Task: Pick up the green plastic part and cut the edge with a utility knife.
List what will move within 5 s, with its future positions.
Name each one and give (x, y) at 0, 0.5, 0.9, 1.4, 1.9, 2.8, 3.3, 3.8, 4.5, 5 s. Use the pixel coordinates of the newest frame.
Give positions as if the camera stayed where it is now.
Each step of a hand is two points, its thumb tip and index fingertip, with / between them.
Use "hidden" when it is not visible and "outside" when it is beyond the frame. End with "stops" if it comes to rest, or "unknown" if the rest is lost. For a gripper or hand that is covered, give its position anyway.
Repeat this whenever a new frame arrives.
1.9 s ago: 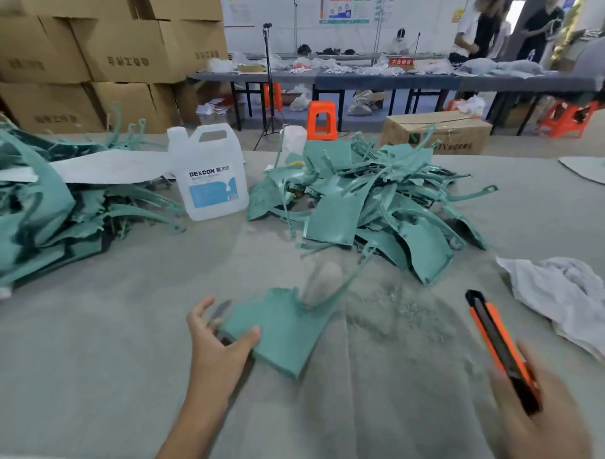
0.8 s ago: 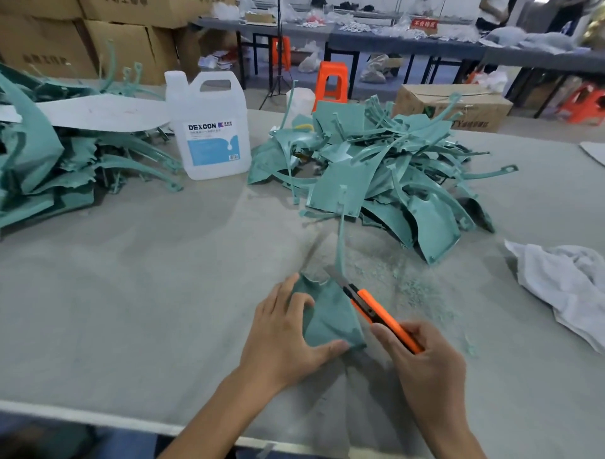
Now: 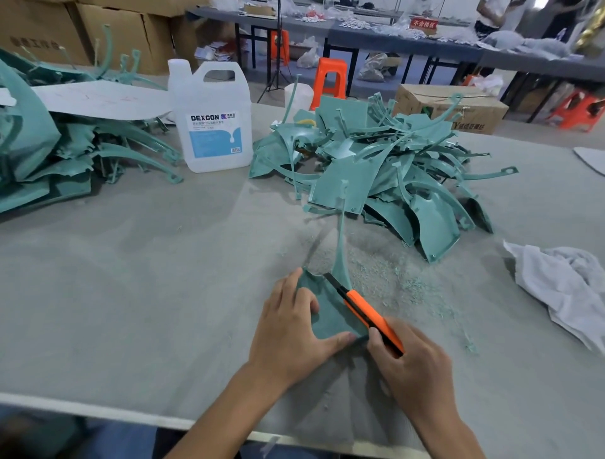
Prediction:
green plastic part: (329, 310) (330, 310) (331, 309) (332, 310) (339, 316) (335, 321) (310, 305) (318, 313) stops
orange utility knife: (367, 315) (369, 311) (371, 310) (372, 309) (386, 304) (372, 314) (397, 314) (392, 314) (407, 249) (383, 282)
left hand: (354, 335)/(312, 313) (351, 337)/(313, 318) (354, 336)/(313, 318) (352, 334)/(314, 316) (348, 383)/(324, 331) (348, 371)/(316, 341) (341, 313)/(283, 271) (339, 337)/(306, 269) (336, 333)/(310, 267) (335, 334)/(308, 268)
right hand: (372, 337)/(375, 330) (372, 333)/(374, 324) (373, 334)/(375, 322) (375, 334)/(378, 318) (386, 324)/(392, 308) (369, 335)/(379, 318) (399, 339)/(405, 322) (394, 341)/(393, 306) (419, 273)/(409, 244) (397, 302)/(383, 271)

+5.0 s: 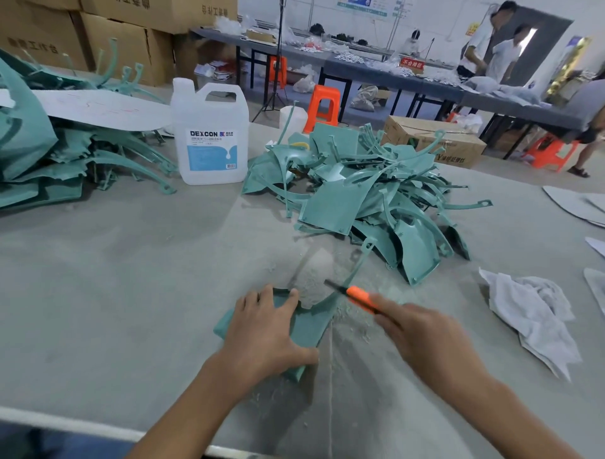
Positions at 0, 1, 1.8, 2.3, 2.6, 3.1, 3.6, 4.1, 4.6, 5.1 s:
green plastic part: (305, 326) (314, 337) (308, 315) (302, 278) (296, 290) (301, 285) (299, 296) (299, 275) (294, 270) (326, 267)
orange utility knife: (367, 301) (335, 320) (359, 319) (377, 314) (343, 317) (364, 295) (378, 303) (389, 334) (386, 329) (432, 285)
left hand: (318, 351)/(295, 284) (322, 364)/(303, 319) (302, 346)/(290, 295) (281, 293)/(284, 282) (279, 304)/(282, 289) (280, 300)/(282, 291) (281, 316)/(299, 297) (267, 293)/(287, 258) (263, 289)/(281, 255) (290, 274)/(286, 259)
right hand: (379, 321)/(367, 290) (340, 340)/(337, 303) (363, 342)/(365, 309) (382, 347)/(376, 324) (355, 341)/(341, 315) (369, 312)/(361, 286) (387, 330)/(378, 299) (400, 369)/(394, 321) (398, 365)/(387, 321) (408, 314)/(415, 309)

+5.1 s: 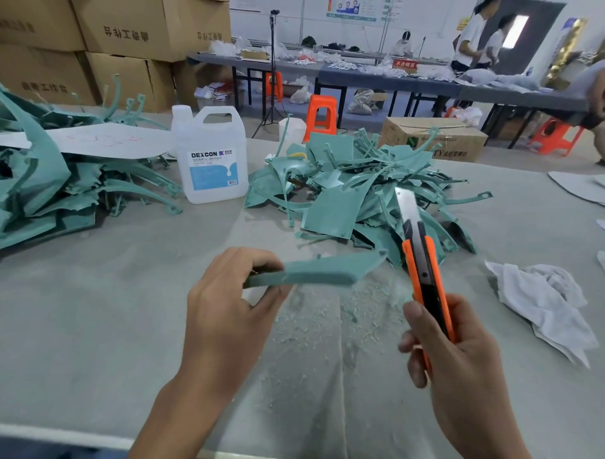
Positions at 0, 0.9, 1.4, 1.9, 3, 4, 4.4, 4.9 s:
green plastic part: (321, 271) (192, 335) (304, 311) (297, 313) (302, 314) (323, 292) (306, 311) (314, 303)
orange utility knife: (425, 279) (368, 321) (364, 333) (370, 336) (368, 332) (378, 302) (373, 327) (393, 336)
left hand: (289, 280)/(283, 266) (295, 309)/(308, 299) (288, 309)/(296, 299) (283, 310)/(295, 296) (285, 315)/(295, 305) (353, 312)/(309, 265) (314, 327)/(318, 330) (303, 311)/(288, 332)
right hand: (404, 309)/(412, 304) (366, 339)/(364, 343) (369, 339)/(358, 336) (376, 356)/(364, 334) (370, 345)/(360, 335) (338, 348)/(356, 335) (335, 358)/(348, 341) (410, 359)/(395, 340)

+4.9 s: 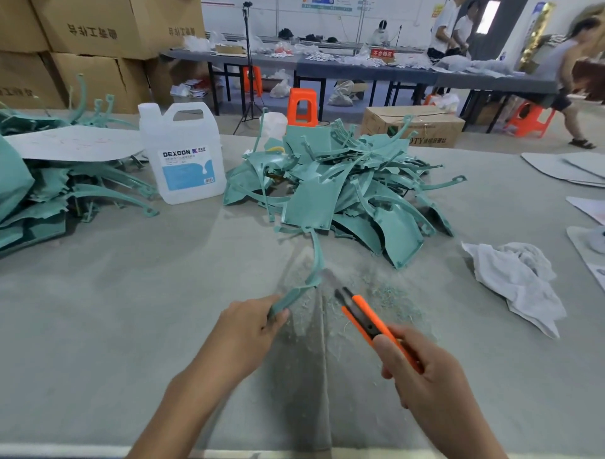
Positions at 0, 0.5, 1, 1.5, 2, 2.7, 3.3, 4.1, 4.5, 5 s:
green plastic part: (293, 296) (289, 302) (262, 310) (240, 320) (236, 321) (233, 320) (244, 305) (307, 349) (308, 347) (311, 344)
orange utility knife: (369, 322) (350, 329) (339, 299) (336, 261) (311, 285) (297, 281) (357, 266) (394, 327) (357, 339) (390, 297)
left hand: (283, 305)/(268, 326) (287, 306)/(265, 329) (262, 319)/(266, 325) (235, 327)/(248, 316) (232, 322)/(244, 312) (230, 321)/(243, 312) (243, 310)/(242, 297) (318, 360)/(290, 302) (321, 356)/(293, 302) (323, 356)/(293, 300)
right hand: (385, 343)/(372, 326) (367, 355)/(352, 329) (349, 309)/(340, 309) (337, 263)/(345, 278) (314, 293)/(311, 296) (305, 287)/(304, 289) (361, 269)/(369, 291) (395, 349)/(395, 326) (363, 356)/(356, 325) (394, 317)/(384, 292)

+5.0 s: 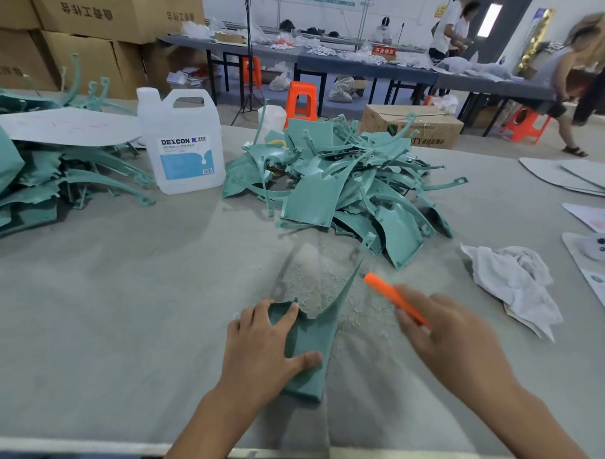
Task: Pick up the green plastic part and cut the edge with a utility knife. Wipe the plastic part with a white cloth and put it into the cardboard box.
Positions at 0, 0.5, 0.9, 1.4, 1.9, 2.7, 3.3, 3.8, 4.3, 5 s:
green plastic part: (310, 341) (309, 339) (309, 341) (288, 349) (193, 371) (171, 297) (173, 295) (163, 301) (169, 320) (248, 315)
orange utility knife: (392, 296) (388, 302) (400, 288) (424, 310) (393, 298) (375, 306) (371, 307) (378, 310) (396, 305) (439, 334)
white cloth: (512, 284) (512, 284) (512, 284) (512, 284) (512, 284) (512, 284) (512, 284) (512, 284) (512, 284) (504, 268)
left hand: (322, 353)/(292, 296) (322, 352)/(292, 295) (322, 354)/(294, 295) (266, 313)/(271, 299) (257, 283)/(255, 271) (281, 295)/(289, 288) (280, 295)/(293, 285) (277, 300)/(288, 294) (303, 279)/(294, 287) (246, 279)/(217, 285)
right hand: (396, 317)/(387, 290) (396, 317)/(384, 294) (406, 310)/(401, 284) (413, 337)/(413, 310) (367, 325)/(368, 301) (348, 335)/(352, 307) (352, 330)/(355, 307) (358, 326)/(352, 310) (377, 320)/(382, 321) (492, 284)/(510, 264)

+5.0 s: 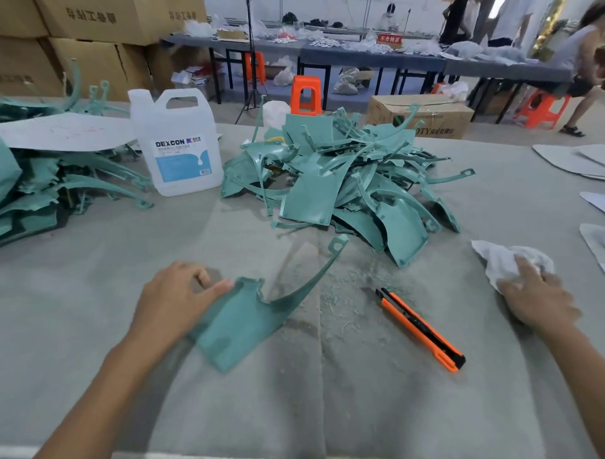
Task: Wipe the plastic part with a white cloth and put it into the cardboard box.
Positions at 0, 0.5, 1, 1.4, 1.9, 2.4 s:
green plastic part: (241, 320) (246, 300) (293, 278) (278, 256) (308, 253) (288, 243)
white cloth: (512, 264) (486, 243) (320, 239) (309, 235) (367, 267) (304, 240)
left hand: (238, 283)/(209, 290) (232, 289)/(230, 278) (278, 269)/(302, 254) (265, 244)/(287, 223) (267, 262)/(259, 268) (318, 274)/(329, 249)
right hand: (499, 281)/(519, 260) (474, 242)/(491, 245) (334, 226)/(334, 201) (324, 266)/(313, 227) (353, 247)/(346, 250) (330, 258)/(313, 239)

